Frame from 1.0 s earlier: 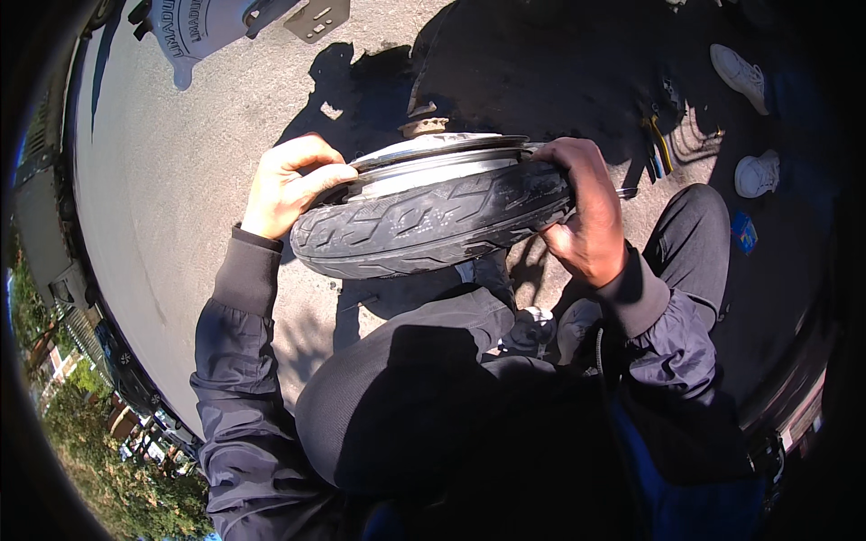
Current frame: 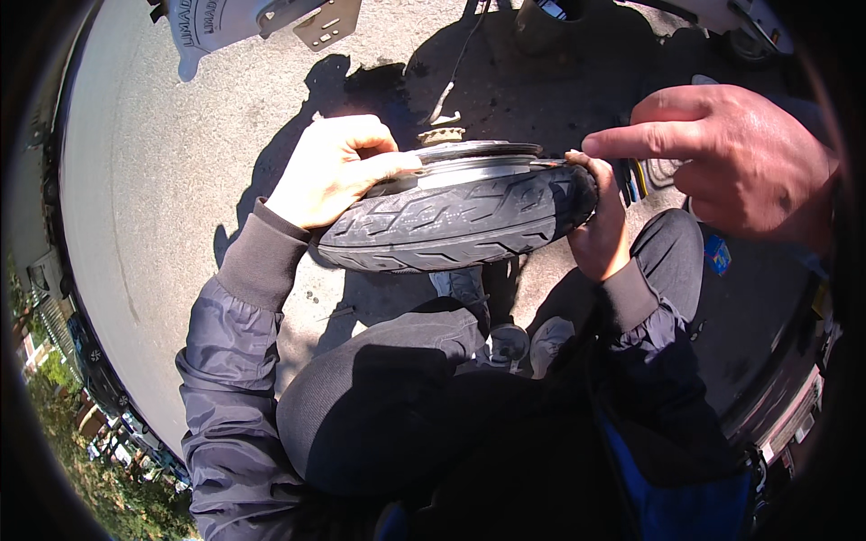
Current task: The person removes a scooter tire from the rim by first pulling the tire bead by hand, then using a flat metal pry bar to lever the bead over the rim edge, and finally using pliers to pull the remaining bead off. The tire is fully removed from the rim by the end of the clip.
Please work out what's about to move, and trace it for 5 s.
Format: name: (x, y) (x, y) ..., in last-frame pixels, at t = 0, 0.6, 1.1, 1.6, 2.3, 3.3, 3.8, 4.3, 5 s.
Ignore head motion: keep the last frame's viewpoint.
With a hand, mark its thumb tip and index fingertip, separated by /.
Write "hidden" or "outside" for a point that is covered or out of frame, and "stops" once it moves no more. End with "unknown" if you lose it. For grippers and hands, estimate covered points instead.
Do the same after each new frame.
scooter wheel with black tire and silver rim: (453, 206) (454, 202) (465, 216) (472, 222) (503, 227) (511, 219) (506, 227) (489, 226) (484, 219)
left hand: (406, 167)/(388, 167) (413, 153)/(399, 162) (399, 185)/(396, 180) (419, 189)/(413, 182) (430, 189)/(429, 186) (432, 181)/(434, 174) (424, 190)/(426, 182) (393, 182)/(396, 176) (466, 177)/(450, 173)
right hand: (560, 208)/(573, 158) (567, 204)/(576, 159) (580, 215)/(585, 155) (560, 242)/(563, 179) (609, 239)/(623, 193) (613, 237)/(630, 188) (611, 247)/(627, 195) (593, 249)/(599, 199) (549, 266)/(551, 194)

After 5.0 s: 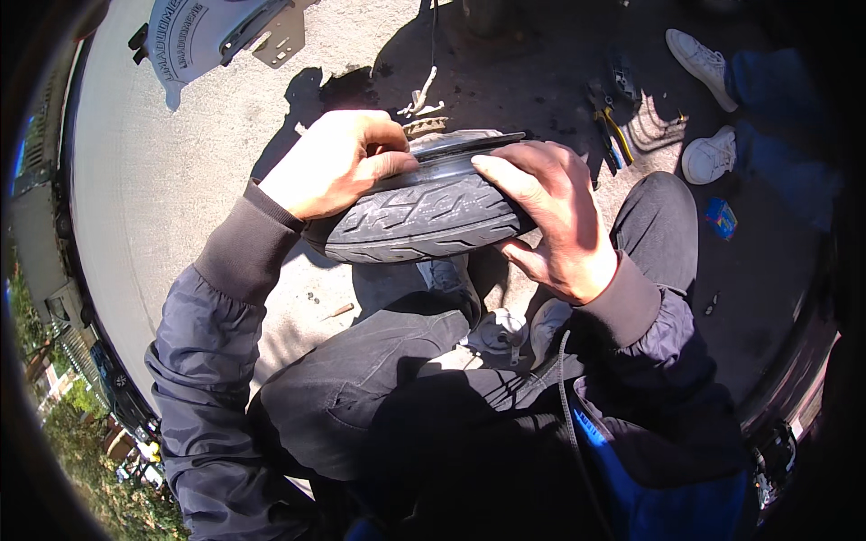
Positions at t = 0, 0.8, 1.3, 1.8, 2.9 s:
scooter wheel with black tire and silver rim: (433, 200) (383, 201) (377, 195) (377, 197) (394, 195)
left hand: (413, 163)/(400, 162) (304, 181)/(304, 178) (297, 177)/(297, 172) (311, 172)/(310, 172) (312, 176)/(309, 175)
right hand: (511, 240)/(486, 165) (474, 233)/(484, 153) (460, 235)/(456, 152) (448, 260)/(445, 147) (489, 223)/(484, 144)

